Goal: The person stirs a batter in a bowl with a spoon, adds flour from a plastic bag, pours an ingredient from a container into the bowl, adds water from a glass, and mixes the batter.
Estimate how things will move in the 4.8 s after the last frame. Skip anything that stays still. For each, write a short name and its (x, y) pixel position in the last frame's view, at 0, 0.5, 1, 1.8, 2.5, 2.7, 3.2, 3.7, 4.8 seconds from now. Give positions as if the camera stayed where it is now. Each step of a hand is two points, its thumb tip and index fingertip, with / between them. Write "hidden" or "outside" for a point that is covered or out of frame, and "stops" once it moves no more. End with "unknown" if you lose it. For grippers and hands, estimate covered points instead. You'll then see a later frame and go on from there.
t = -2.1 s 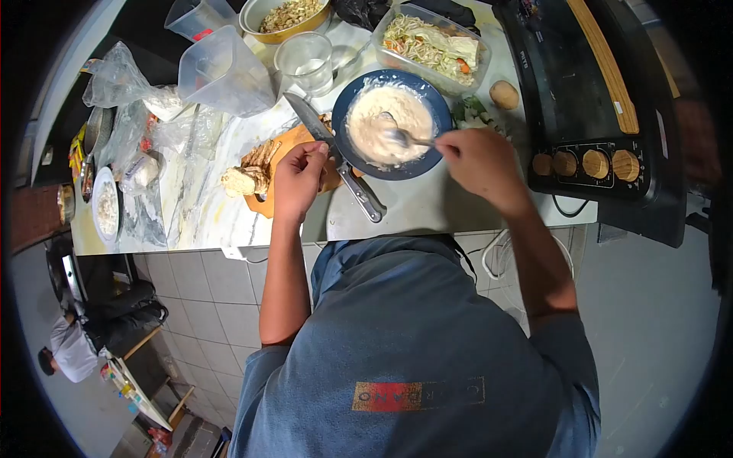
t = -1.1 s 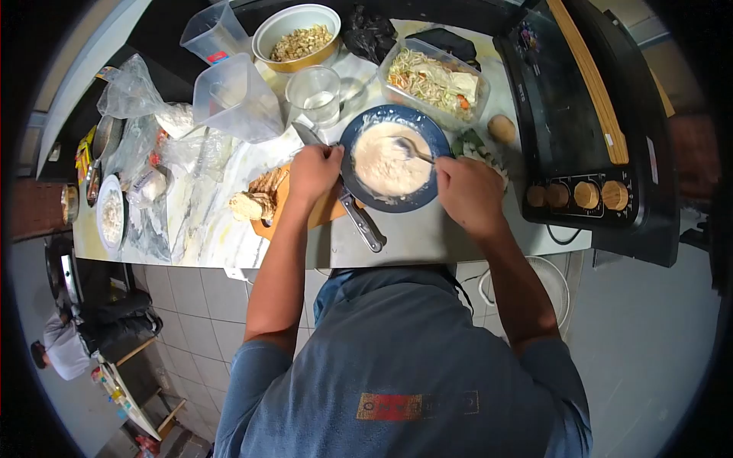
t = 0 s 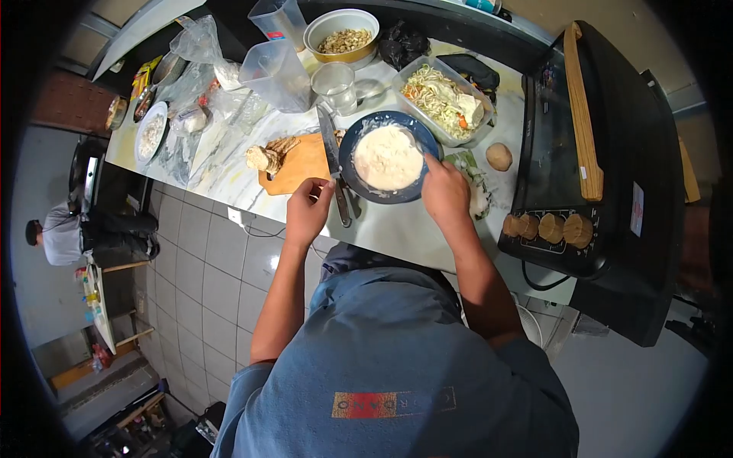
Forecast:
metal spoon: (417, 147) (393, 165) (409, 154) (410, 141) (393, 151) (387, 166) (411, 165) (395, 152) (395, 162)
left hand: (331, 183)/(327, 188) (323, 167)/(321, 172) (327, 149)/(328, 154) (328, 145)/(327, 150) (325, 148)/(327, 138) (321, 155)/(324, 141) (324, 146)/(329, 141) stops
right hand: (431, 173)/(426, 156) (416, 182)/(412, 177) (423, 179)/(422, 167) (433, 161)/(428, 150) (420, 163)/(415, 157) (411, 180)/(407, 173) (427, 179)/(427, 171) (406, 174)/(405, 166) (406, 181)/(405, 178)

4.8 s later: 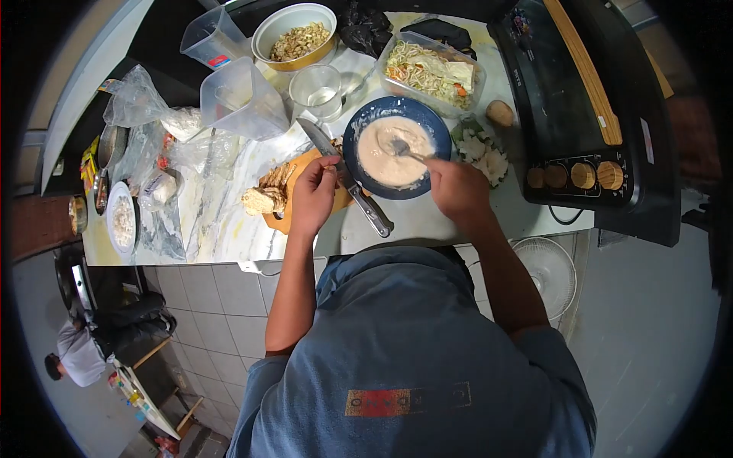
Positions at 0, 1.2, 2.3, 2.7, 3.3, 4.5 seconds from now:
metal spoon: (416, 155) (414, 159) (419, 165) (422, 156) (402, 172) (432, 157)
left hand: (332, 168)/(338, 161) (333, 175)/(337, 170) (342, 168)/(346, 171) (332, 157)/(339, 164) (340, 150)/(349, 161) (319, 175)/(331, 180)
right hand: (435, 172)/(430, 167) (445, 171)/(433, 169) (445, 180)/(436, 177) (441, 178)/(436, 170) (418, 194)/(418, 188) (459, 166)/(450, 163)

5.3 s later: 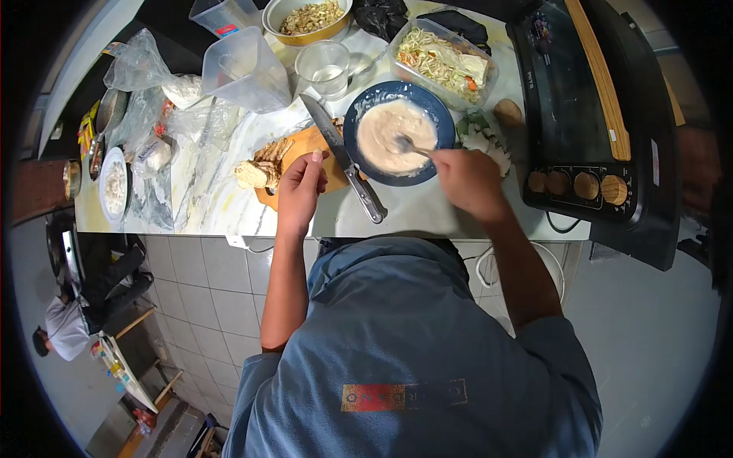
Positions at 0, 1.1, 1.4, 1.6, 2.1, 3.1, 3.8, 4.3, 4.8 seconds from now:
metal spoon: (417, 149) (413, 144) (411, 150) (430, 139) (441, 149) (432, 144) (427, 159) (437, 125) (417, 115)
right hand: (444, 161)/(440, 165) (441, 161)/(438, 165) (437, 163)/(435, 161) (453, 155)/(449, 151) (462, 157)/(459, 162) (450, 160)/(445, 157) (453, 165)/(453, 171) (460, 143)/(451, 134) (445, 121)/(433, 117)

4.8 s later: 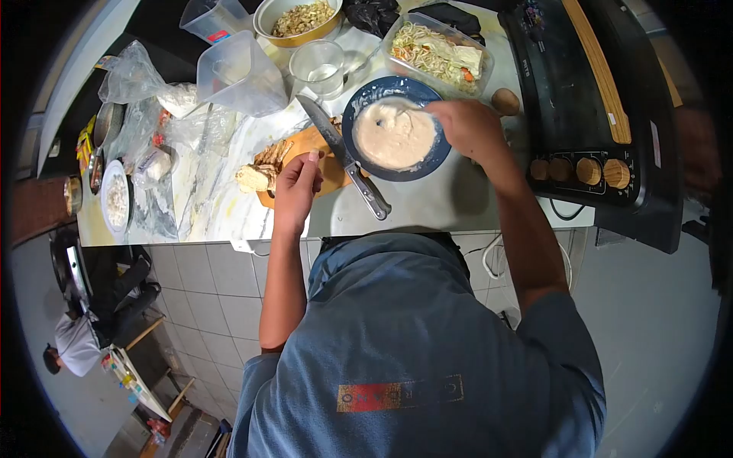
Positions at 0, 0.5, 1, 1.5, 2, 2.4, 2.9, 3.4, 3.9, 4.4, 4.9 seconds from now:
metal spoon: (415, 109) (444, 106) (411, 162) (439, 139) (417, 148) (440, 124) (428, 122) (436, 141) (426, 147) (426, 157) (408, 138)
left hand: (314, 154)/(325, 162) (335, 144)/(337, 153) (340, 130)/(341, 154) (336, 134)/(341, 150) (318, 143)/(329, 156) (314, 147)/(327, 157) (324, 150)/(337, 159) (313, 155)/(327, 165) (321, 154)/(331, 166) (336, 140)/(338, 156) (345, 135)/(342, 147)
right hand: (443, 114)/(431, 110) (477, 109)/(467, 103) (426, 170)/(426, 168) (452, 150)/(446, 152) (442, 154)/(438, 156) (463, 138)/(455, 134) (452, 143)/(444, 134) (458, 150)/(451, 146) (448, 160)/(443, 157) (439, 170)/(433, 160) (431, 160)/(425, 151)

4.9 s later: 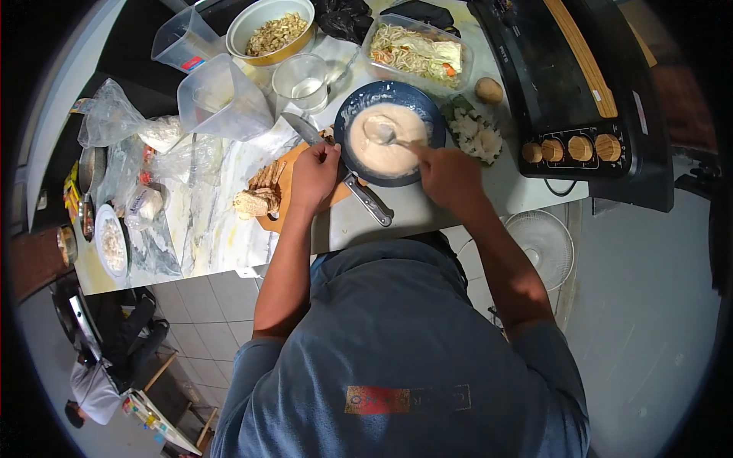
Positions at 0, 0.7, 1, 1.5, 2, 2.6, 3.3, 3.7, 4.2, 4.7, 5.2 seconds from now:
metal spoon: (400, 141) (417, 137) (431, 144) stops
clear plastic bag of flour: (133, 123) (133, 123) (133, 123) (133, 123) (130, 119) hidden (520, 88) (506, 136) (496, 149) stops
left hand: (337, 148)/(336, 160) (328, 149)/(330, 164) (311, 163)/(319, 173) (161, 161)/(170, 165) (100, 115)/(101, 117) unknown
right hand: (429, 161)/(420, 152) (442, 149)/(437, 144) (451, 155)/(451, 145) (455, 122)/(446, 103) (443, 139)/(442, 118) (472, 79)/(414, 83) (563, 156)/(543, 127) (557, 184)/(561, 155) stops

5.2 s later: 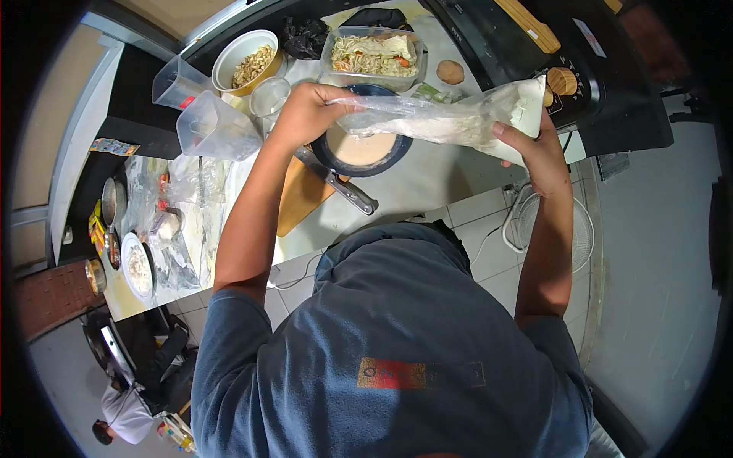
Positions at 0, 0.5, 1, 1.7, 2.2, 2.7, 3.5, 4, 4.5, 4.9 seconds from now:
clear plastic bag of flour: (443, 119) (450, 119) (463, 120) (448, 117) (458, 120) (448, 122) (460, 122) (462, 122) (453, 121) (457, 117)
left hand: (354, 109)/(359, 103) (363, 107)/(368, 100) (379, 95)/(385, 88) (355, 99)/(360, 92) (371, 110)/(377, 103) (354, 112)/(359, 104) (374, 110)/(377, 103) (378, 102)/(381, 95) (368, 100)/(371, 92) (374, 95)/(376, 87)

